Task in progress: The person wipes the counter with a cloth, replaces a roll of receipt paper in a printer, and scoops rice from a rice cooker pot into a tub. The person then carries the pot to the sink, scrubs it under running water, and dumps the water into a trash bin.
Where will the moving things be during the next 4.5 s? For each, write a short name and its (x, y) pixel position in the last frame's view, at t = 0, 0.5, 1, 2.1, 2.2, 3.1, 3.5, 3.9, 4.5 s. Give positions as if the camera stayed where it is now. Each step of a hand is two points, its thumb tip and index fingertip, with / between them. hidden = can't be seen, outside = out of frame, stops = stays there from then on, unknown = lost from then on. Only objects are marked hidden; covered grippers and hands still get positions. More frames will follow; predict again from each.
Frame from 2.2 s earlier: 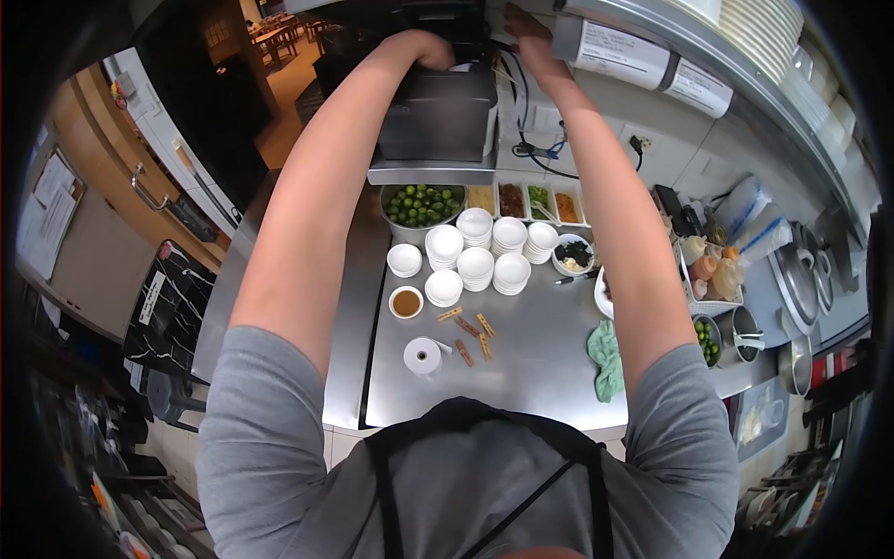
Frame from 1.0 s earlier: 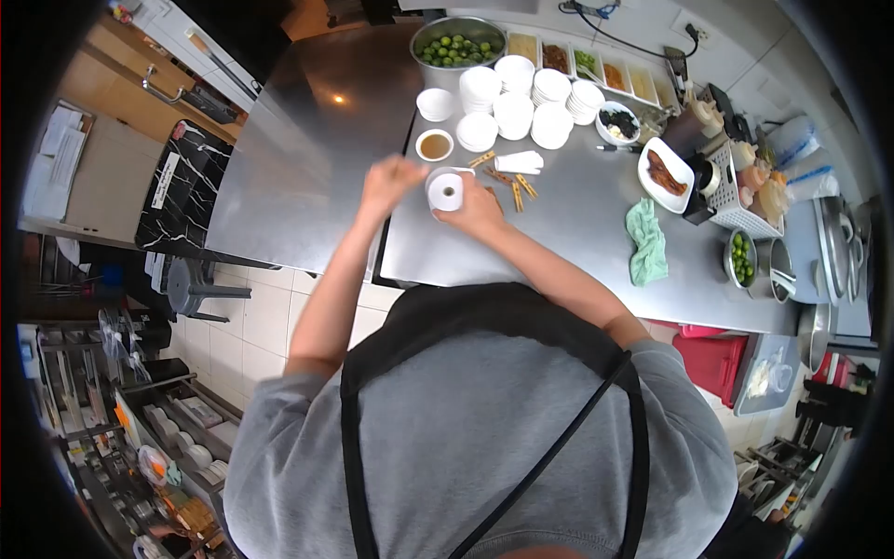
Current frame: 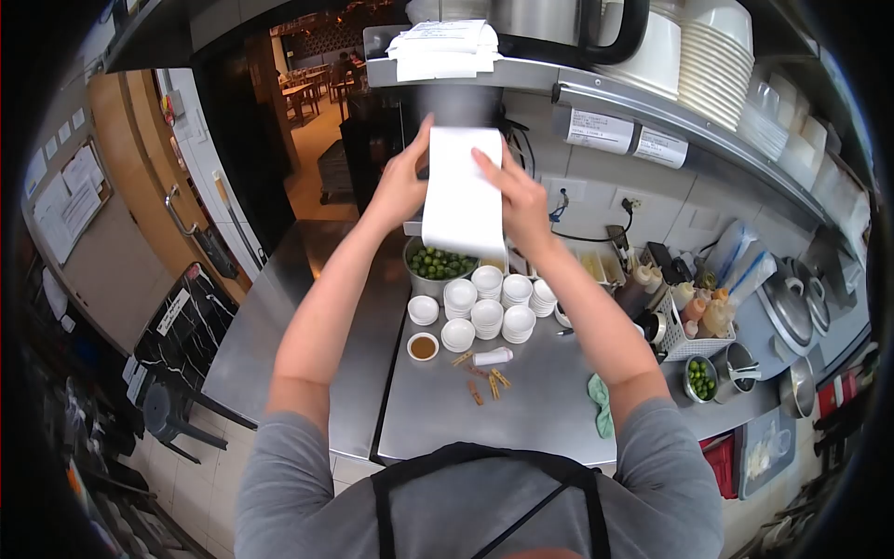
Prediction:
full white receipt paper roll: (465, 175) (467, 126) hidden hidden hidden hidden hidden hidden hidden
strip of white receipt paper: hidden hidden (464, 115) (432, 215) (451, 219) (529, 364) (400, 363) (332, 403) (417, 400)
green wiping cloth: (601, 404) (601, 404) (601, 404) (601, 404) (601, 404) (601, 404) (589, 413) (493, 436) (477, 436)
left hand: (451, 177)/(437, 121) (462, 119)/(449, 109) (453, 127)/(446, 121) (439, 251)/(436, 243) (446, 259)/(440, 244) (533, 369)/(537, 361) (392, 365)/(395, 357) (327, 403)/(331, 396) (413, 404)/(415, 390)
right hand: (492, 185)/(478, 153) (481, 115)/(487, 109) (505, 114)/(506, 103) (491, 229)/(471, 215) (489, 248)/(477, 230) (549, 381)/(549, 371) (598, 429)/(602, 418) (490, 464)/(490, 438) (474, 455)/(467, 435)

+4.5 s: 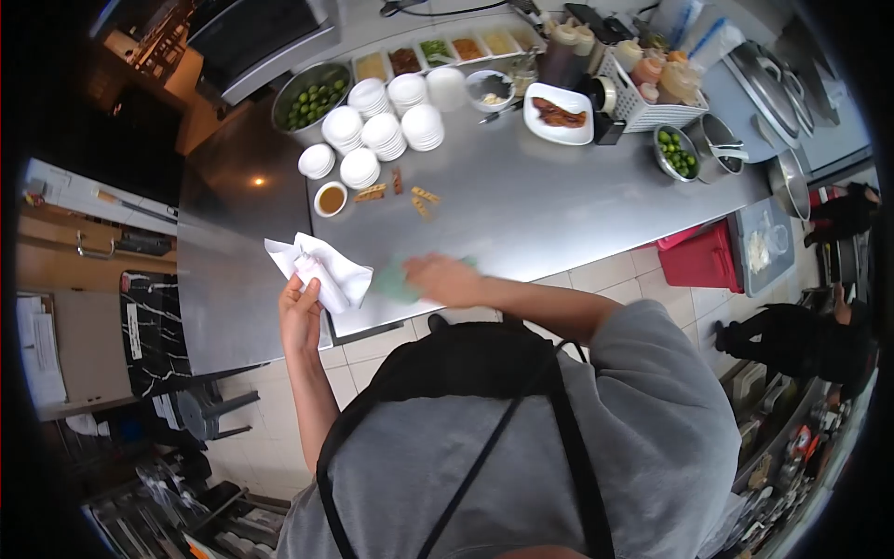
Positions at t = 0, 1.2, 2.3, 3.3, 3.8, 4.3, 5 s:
strip of white receipt paper: (320, 271) (479, 242) (407, 344) (324, 431) (252, 482) (231, 531) (178, 522)
green wiping cloth: (408, 281) (652, 190) (517, 259) (536, 194) stops
left hand: (315, 278)/(315, 260) (477, 244)/(470, 228) (408, 349)/(362, 321) (359, 442)/(349, 421) (270, 470)/(267, 474) (229, 528)/(229, 527) (270, 526)/(278, 531)
right hand: (425, 299)/(409, 278) (641, 204)/(652, 189) (528, 268)/(518, 254) (324, 454)/(309, 446) (218, 494)/(240, 490) (211, 531)/(221, 533) (175, 519)/(174, 519)

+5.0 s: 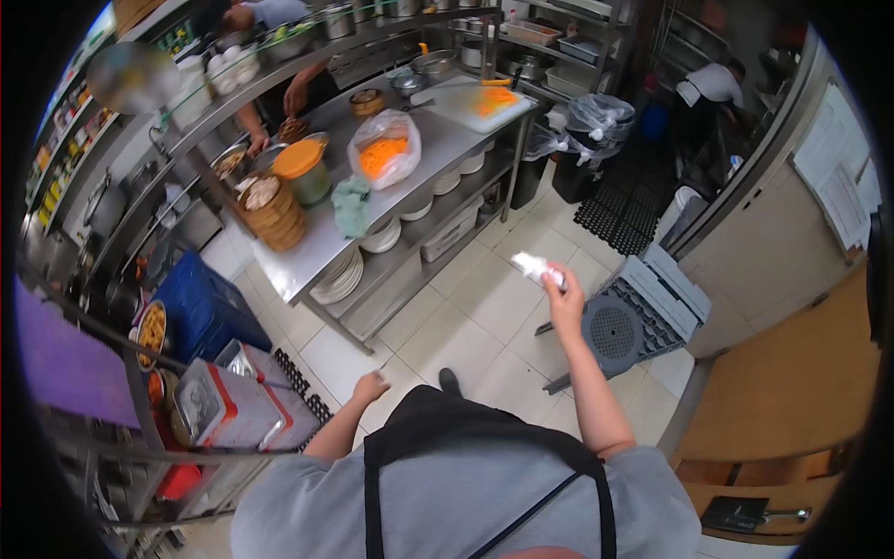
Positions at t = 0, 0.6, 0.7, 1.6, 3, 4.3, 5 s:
strip of white receipt paper: (538, 270) (665, 112) (631, 93) hidden hidden hidden hidden
left hand: (391, 387)/(380, 380) (410, 290)/(406, 294) (422, 287)/(418, 290) (477, 420)/(476, 428) outside unknown
right hand: (546, 277)/(549, 268) (658, 114)/(670, 119) (625, 99)/(638, 97) (488, 291)/(481, 289) outside outside unknown

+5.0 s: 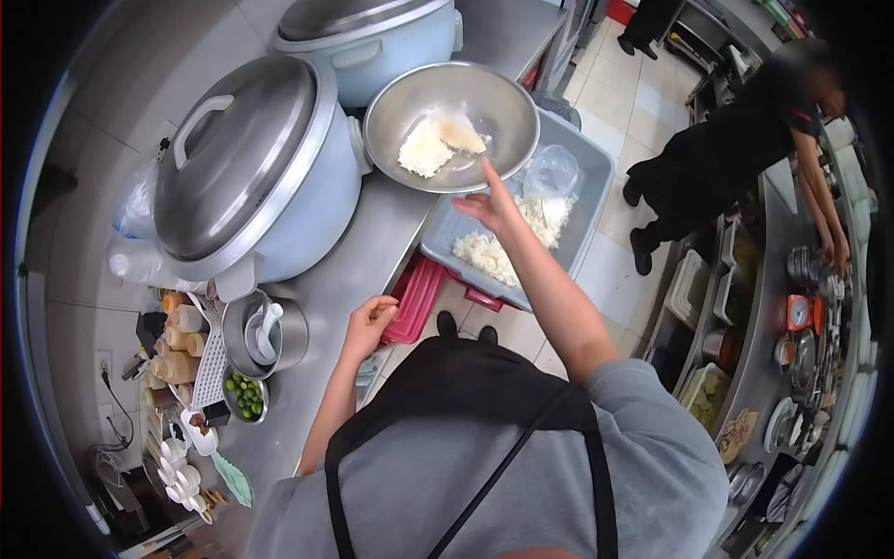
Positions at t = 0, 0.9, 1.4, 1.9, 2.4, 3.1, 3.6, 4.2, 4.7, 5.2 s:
steel mixing bowl with rice clumps: (451, 127) (664, 167) (602, 180) (541, 172) (573, 158) (579, 134) (549, 165) (548, 149) stops
white rice paddle: hidden hidden hidden hidden hidden (563, 217) (563, 225) (551, 192) (488, 196) (482, 186)
left hand: (396, 309)/(398, 302) (483, 215)/(482, 213) (501, 218)/(497, 216) (502, 219)/(503, 219) (519, 192)/(515, 188) (540, 166)/(537, 166) (503, 188)/(493, 182) (541, 240)/(540, 225) (500, 220)/(498, 221) (495, 205)/(497, 209)
right hand: (483, 167)/(478, 184) (654, 225)/(650, 219) (620, 233)/(616, 227) (620, 182)/(596, 197) (564, 214)/(565, 216) (574, 224)/(578, 222) (573, 234)/(575, 231) (564, 191)/(566, 191) (545, 237)/(545, 236) (541, 251)/(539, 246)

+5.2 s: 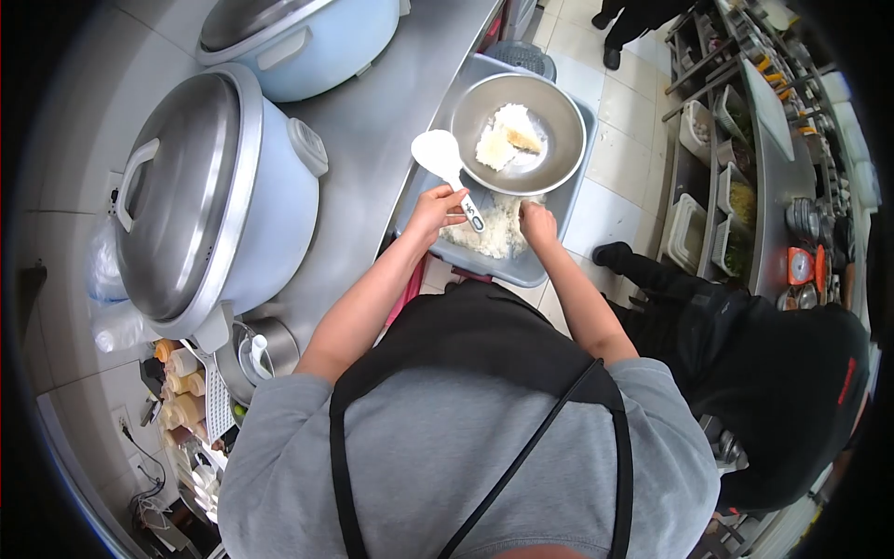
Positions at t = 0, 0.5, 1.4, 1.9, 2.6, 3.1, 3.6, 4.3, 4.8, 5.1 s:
steel mixing bowl with rice clumps: (518, 134) (518, 134) (518, 134) (518, 134) (518, 94) (521, 98) (541, 38) outside outside outside
white rice paddle: (447, 170) (479, 131) (502, 106) (498, 93) (543, 129) (576, 130) (635, 8) outside outside (243, 12)
steel rice cooker lid: (177, 196) (177, 196) (175, 182) (98, 142) (269, 2) outside stops
left hand: (465, 191)/(468, 194) (478, 171)/(480, 174) (128, 202)/(123, 195) unknown
right hand: (525, 225)/(522, 220) (507, 178)/(500, 168) (502, 141)/(506, 135) (494, 109)/(498, 115) (528, 155)/(532, 164) (546, 139)/(556, 142) (600, 36)/(606, 37) outside outside (260, 43)/(274, 41)

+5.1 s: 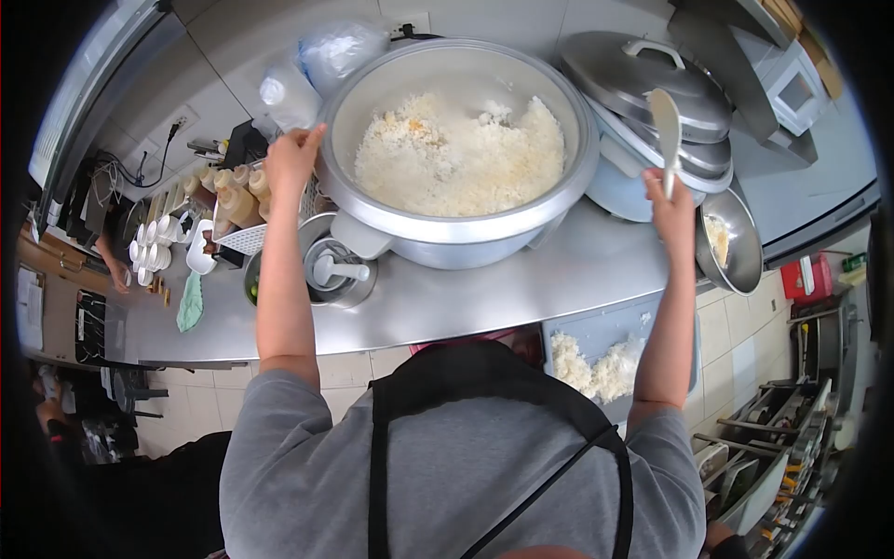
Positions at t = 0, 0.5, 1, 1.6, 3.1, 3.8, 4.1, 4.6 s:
white rice paddle: (666, 137) (619, 127) (626, 105) (798, 154) (507, 314) (578, 216) (518, 107) hidden
large metal rice pot: (458, 140) (455, 149) (459, 154) (488, 140) (489, 182) (518, 176) (515, 166) (507, 167)
left hand: (323, 129)/(308, 138) (330, 142)/(317, 143) (330, 133)/(331, 129) (298, 45)/(327, 58) (460, 91)/(470, 57) (476, 105)/(478, 82) (467, 108)/(465, 79) (450, 115)/(450, 93)
right hand: (647, 174)/(648, 179) (589, 153)/(604, 165) (596, 140)/(617, 148) (745, 149)/(745, 140) (493, 324)/(505, 321) (600, 247)/(595, 232) (532, 135)/(531, 113) (519, 123)/(509, 100)

